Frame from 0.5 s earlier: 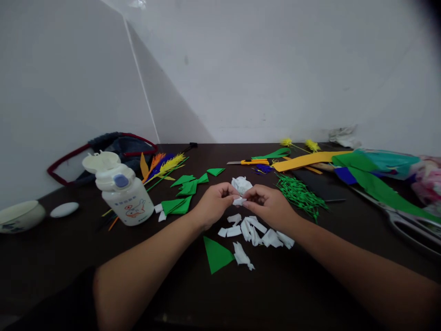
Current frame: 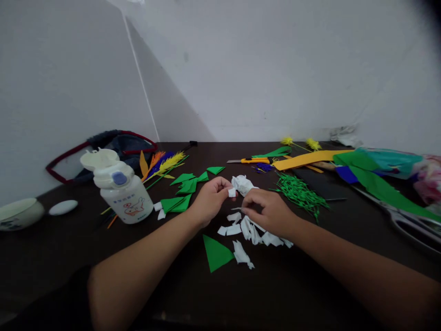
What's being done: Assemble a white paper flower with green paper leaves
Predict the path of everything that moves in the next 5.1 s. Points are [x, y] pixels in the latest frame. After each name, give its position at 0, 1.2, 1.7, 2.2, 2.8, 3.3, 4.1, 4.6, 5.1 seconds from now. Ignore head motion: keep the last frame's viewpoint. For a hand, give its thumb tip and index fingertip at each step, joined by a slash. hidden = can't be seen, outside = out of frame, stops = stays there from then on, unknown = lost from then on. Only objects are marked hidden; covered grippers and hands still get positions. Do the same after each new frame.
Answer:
small white paper piece: [232, 192] [245, 196] [242, 198] [242, 194] [248, 193] [247, 194] [246, 198] [249, 195] [256, 191]
left hand: [233, 191]/[233, 191] [242, 204]/[242, 195] [242, 194]/[239, 194] [246, 196]/[244, 201] [239, 191]/[244, 198] [247, 202]/[250, 202] [246, 199]/[246, 205] [217, 230]/[217, 228] [207, 256]/[210, 248]
right hand: [247, 209]/[246, 211] [247, 197]/[247, 196] [244, 203]/[242, 199] [250, 194]/[242, 193] [255, 189]/[254, 196] [245, 199]/[251, 208] [251, 196]/[249, 199] [254, 193]/[256, 198] [260, 183]/[268, 200]

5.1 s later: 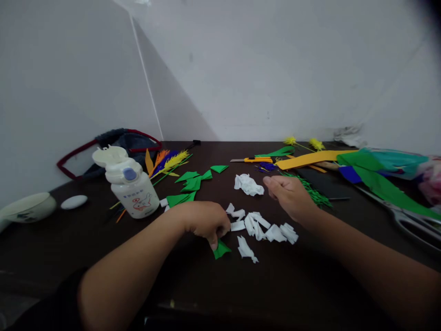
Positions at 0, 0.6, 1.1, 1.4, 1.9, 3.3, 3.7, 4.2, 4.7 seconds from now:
small white paper piece: [260, 188] [256, 189] [253, 190] [254, 191] [250, 195] hidden hidden hidden hidden
green paper triangle: [221, 249] [239, 193] [236, 186] [240, 187] [241, 199] [247, 198] [247, 194] [250, 195] [247, 192]
left hand: [213, 249]/[216, 242] [242, 205]/[240, 186] [246, 195]/[242, 193] [247, 191]/[245, 192] [251, 195]/[247, 197] [246, 197]/[246, 202] [249, 200]/[249, 205] [249, 191]/[248, 201] [250, 194]/[251, 199]
right hand: [265, 180]/[273, 197] [260, 186]/[260, 196] [259, 189]/[248, 187] [255, 195]/[253, 188] [254, 195]/[249, 193] [255, 194]/[248, 195] [254, 196]/[256, 196] [256, 199]/[255, 195] [256, 192]/[249, 193]

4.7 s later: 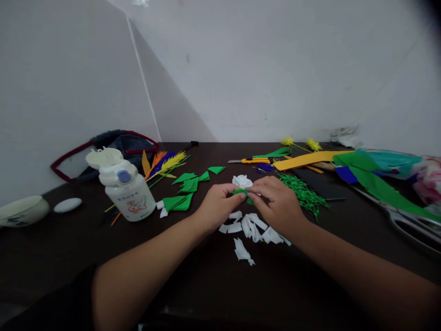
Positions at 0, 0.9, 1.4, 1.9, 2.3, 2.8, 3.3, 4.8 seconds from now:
green paper triangle: [243, 194] [244, 193] [250, 196] [250, 197] [246, 201] [248, 201] [251, 201] hidden
left hand: [246, 195]/[248, 200] [245, 193]/[247, 199] [250, 196]/[250, 202] [247, 200]/[246, 207] [247, 203]/[245, 213] [246, 203]/[248, 214] [246, 204]/[247, 207] [246, 209]/[244, 216]
right hand: [252, 194]/[245, 194] [254, 193]/[247, 188] [256, 199]/[248, 198] [253, 199]/[249, 199] [252, 204]/[245, 204] [251, 206]/[247, 210] [250, 203]/[246, 204] [250, 206]/[243, 209]

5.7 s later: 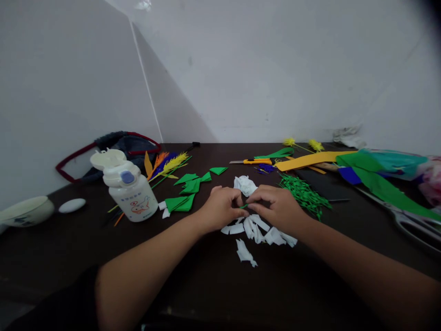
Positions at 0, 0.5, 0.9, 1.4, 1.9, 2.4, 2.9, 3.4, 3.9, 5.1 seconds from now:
green paper triangle: [245, 206] [246, 204] hidden hidden hidden [246, 199] [249, 199] hidden hidden [253, 200]
left hand: [249, 215]/[241, 210] [248, 210]/[243, 212] [248, 207]/[246, 214] [251, 210]/[248, 212] [248, 205]/[246, 212] [249, 207]/[242, 207] [252, 208]/[246, 209] [255, 205]/[252, 215] [258, 210]/[255, 222] [257, 206]/[259, 217]
right hand: [251, 205]/[248, 206] [251, 205]/[247, 206] [253, 205]/[249, 206] [254, 205]/[250, 206] [251, 204]/[246, 203] [251, 202]/[248, 202] [254, 197]/[259, 207] [253, 198]/[250, 200] [253, 198]/[251, 197] [255, 197]/[260, 203]

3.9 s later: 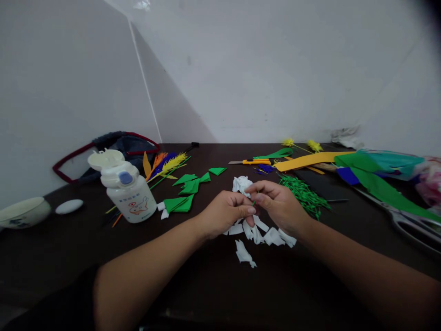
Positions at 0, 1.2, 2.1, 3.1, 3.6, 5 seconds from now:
left hand: [257, 210]/[254, 222] [256, 207]/[259, 218] [257, 215]/[255, 228] [255, 208]/[249, 217] [254, 206]/[249, 214] [255, 208]/[250, 212]
right hand: [252, 198]/[250, 197] [254, 197]/[259, 204] [257, 188]/[273, 200] [252, 194]/[263, 203] [255, 192]/[259, 200] [250, 196]/[266, 208]

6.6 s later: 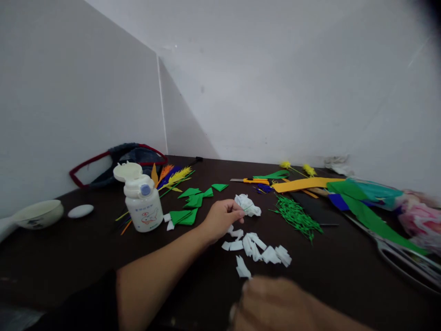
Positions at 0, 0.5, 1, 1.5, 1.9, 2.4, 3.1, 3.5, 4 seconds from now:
green paper triangle: hidden hidden [255, 217] [253, 216] [288, 207] hidden hidden hidden hidden
left hand: [244, 212]/[243, 216] [251, 213]/[248, 219] [255, 221]/[253, 226] [254, 221]/[250, 227] [243, 212]/[243, 216] [235, 212]/[236, 213] [238, 217]/[239, 217] stops
right hand: [250, 307]/[231, 305] [253, 209]/[252, 211] [258, 207]/[257, 212] [253, 209]/[263, 219] [286, 205]/[297, 211] [268, 211]/[264, 211] [252, 209]/[254, 211] [253, 212]/[254, 214] [246, 225]/[245, 227]

